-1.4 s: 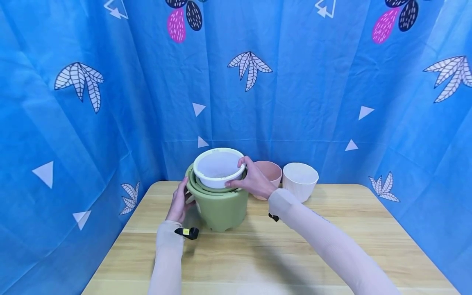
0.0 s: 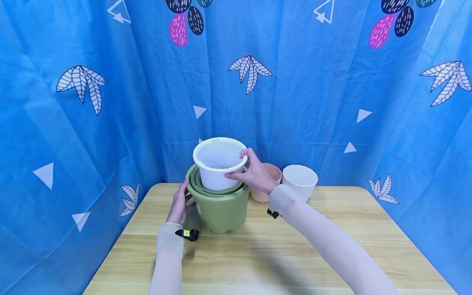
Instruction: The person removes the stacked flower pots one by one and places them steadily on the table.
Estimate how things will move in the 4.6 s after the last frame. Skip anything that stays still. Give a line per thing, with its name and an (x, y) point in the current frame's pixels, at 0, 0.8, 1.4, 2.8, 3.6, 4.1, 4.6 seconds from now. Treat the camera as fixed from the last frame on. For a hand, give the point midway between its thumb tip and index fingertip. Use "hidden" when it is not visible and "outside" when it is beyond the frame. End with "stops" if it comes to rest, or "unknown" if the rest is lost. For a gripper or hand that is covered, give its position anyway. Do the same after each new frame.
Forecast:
white flower pot with wide rim: (220, 163) (220, 162) (221, 159) (236, 152) (252, 152) (268, 155) (277, 157)
right hand: (232, 167) (232, 163) (233, 161) (249, 151) (265, 152) (281, 155) (292, 158)

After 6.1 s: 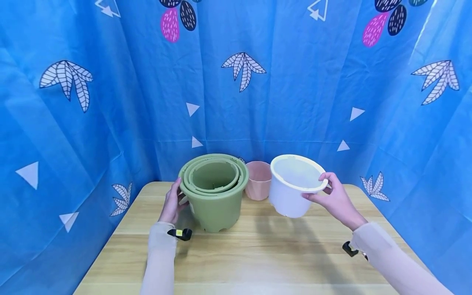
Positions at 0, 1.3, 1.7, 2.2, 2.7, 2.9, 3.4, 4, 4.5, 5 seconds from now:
white flower pot with wide rim: (296, 184) (307, 201) (308, 205) (307, 208) stops
right hand: (311, 188) (320, 205) (321, 210) (320, 214) (319, 216) (318, 215) (317, 213) (323, 195) (310, 186) (293, 180)

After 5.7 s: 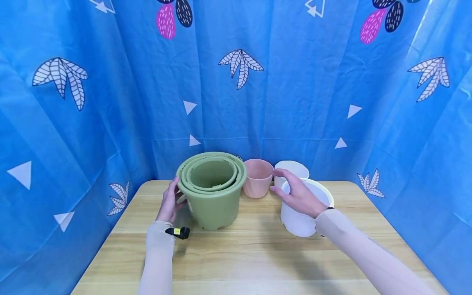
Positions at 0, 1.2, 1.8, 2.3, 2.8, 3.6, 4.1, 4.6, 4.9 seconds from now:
right hand: (268, 180) (245, 183) (235, 183) (230, 180) (225, 185) (215, 189) stops

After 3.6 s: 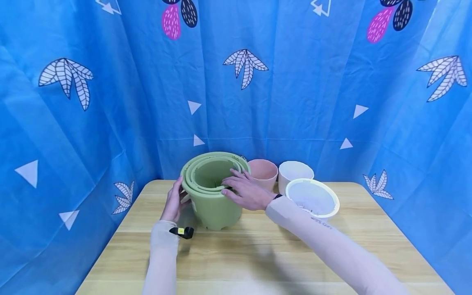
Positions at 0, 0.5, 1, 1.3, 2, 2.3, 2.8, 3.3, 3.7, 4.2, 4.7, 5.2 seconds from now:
right hand: (219, 189) (220, 190) (219, 191) (220, 193) (221, 192) (223, 191) (221, 187) (227, 174) (230, 169) (231, 168) (228, 169) (231, 165)

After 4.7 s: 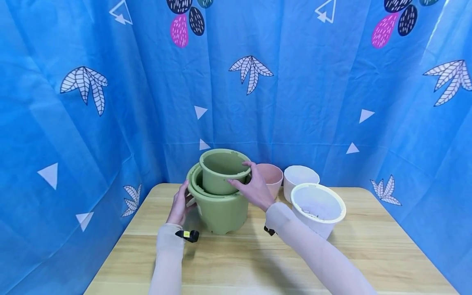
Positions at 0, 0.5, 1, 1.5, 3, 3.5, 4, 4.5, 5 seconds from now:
small green flower pot: (224, 172) (225, 170) (226, 167) (228, 163) (257, 160) (267, 163) (273, 165) (280, 167) (286, 170)
right hand: (233, 171) (235, 168) (237, 162) (240, 156) (271, 155) (281, 159) (288, 161) (296, 165) (304, 171)

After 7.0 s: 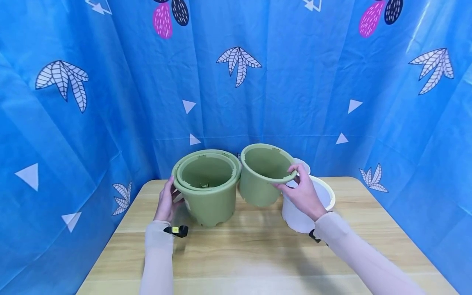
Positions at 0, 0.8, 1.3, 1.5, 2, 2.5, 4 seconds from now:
small green flower pot: (266, 174) (262, 190) (265, 191) (265, 194) (262, 198) (261, 203) (260, 202)
right hand: (279, 178) (273, 194) (275, 198) (275, 200) (272, 205) (269, 207) (268, 183)

